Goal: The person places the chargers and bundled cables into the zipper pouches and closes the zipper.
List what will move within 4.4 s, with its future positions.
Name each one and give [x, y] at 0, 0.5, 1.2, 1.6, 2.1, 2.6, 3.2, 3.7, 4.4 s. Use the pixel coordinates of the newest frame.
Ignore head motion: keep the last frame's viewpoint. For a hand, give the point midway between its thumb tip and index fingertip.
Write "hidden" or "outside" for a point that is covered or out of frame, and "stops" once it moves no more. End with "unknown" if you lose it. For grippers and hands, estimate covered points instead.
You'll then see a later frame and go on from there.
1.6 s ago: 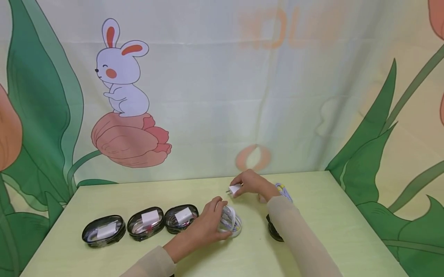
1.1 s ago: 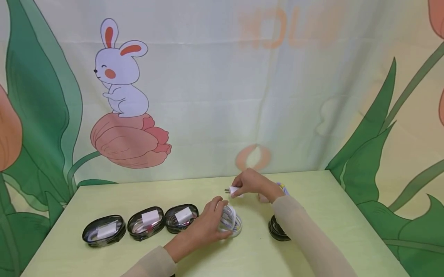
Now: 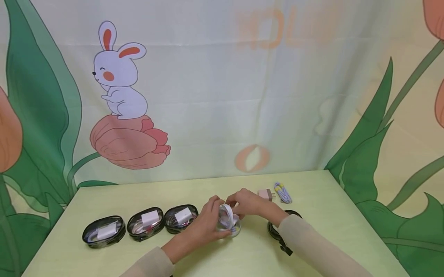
left hand: [223, 209] [227, 209] [219, 213] [228, 221] [216, 218] [223, 208] stops
right hand: [223, 202] [225, 196] [231, 196] [228, 196] [234, 198] [231, 202] [232, 202] [232, 200] [236, 204]

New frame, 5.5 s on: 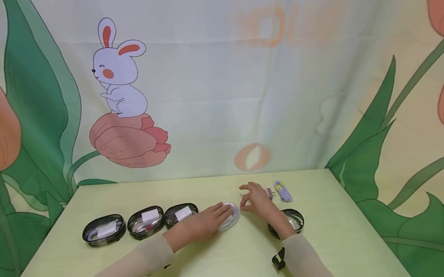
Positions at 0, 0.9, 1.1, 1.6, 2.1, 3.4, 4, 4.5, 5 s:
white charger: hidden [226, 221] [226, 221] [227, 220] [227, 218] hidden [221, 211] stops
white clear zipper pouch: [227, 217] [224, 220] [223, 219] [224, 219] [222, 219] [221, 216] [218, 214] stops
black clear zipper pouch: [287, 223] [287, 223] [287, 223] [287, 223] [287, 223] [287, 223] [287, 223] [287, 223] [269, 223]
left hand: [220, 210] [218, 211] [219, 209] [219, 210] [216, 208] [217, 207] [242, 214] [267, 219] [266, 219]
right hand: [234, 202] [230, 203] [231, 204] [232, 209] [231, 207] [225, 216] [263, 194] [280, 195] [279, 195]

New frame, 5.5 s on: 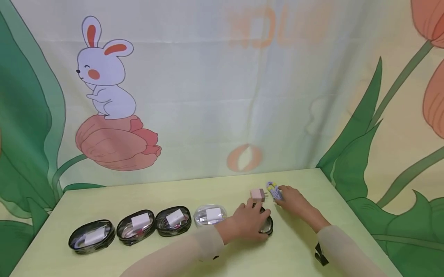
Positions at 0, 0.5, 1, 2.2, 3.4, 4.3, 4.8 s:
bundled purple cable: [275, 192] [274, 189] [277, 190] [278, 193] [273, 214] [268, 224] [267, 225]
right hand: [266, 188] [266, 187] [270, 186] [265, 186] [260, 207] [258, 207] [252, 187]

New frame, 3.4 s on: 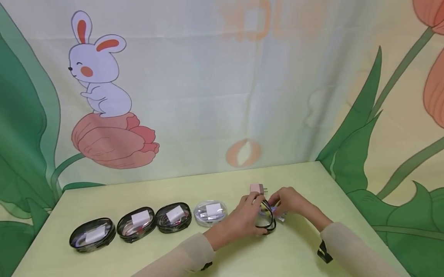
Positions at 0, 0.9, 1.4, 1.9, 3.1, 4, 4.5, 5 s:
black clear zipper pouch: [262, 216] [264, 218] [262, 218] [256, 216] stops
bundled purple cable: [273, 209] [267, 219] [265, 220] [258, 217] [256, 216] hidden hidden hidden
pink charger: [257, 190] [257, 190] [257, 189] [257, 189] [259, 197] [255, 211] hidden hidden
left hand: [256, 206] [257, 208] [257, 206] [251, 202] [250, 202] [249, 200] [249, 202] [253, 214]
right hand: [260, 202] [258, 202] [252, 182] [249, 184] [249, 191] [252, 196] [257, 194] [257, 192]

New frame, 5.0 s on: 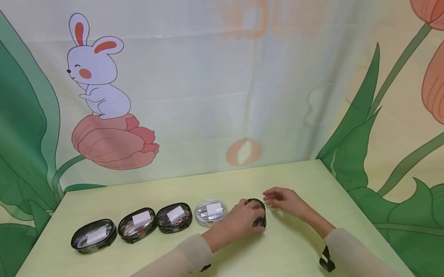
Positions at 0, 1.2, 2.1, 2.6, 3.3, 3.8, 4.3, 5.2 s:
left hand: [254, 213] [253, 210] [252, 209] [254, 209] [255, 209] [255, 202] [253, 201] [250, 208]
right hand: [257, 191] [262, 200] [267, 208] [268, 206] [268, 211] [264, 206] [263, 205] [260, 209]

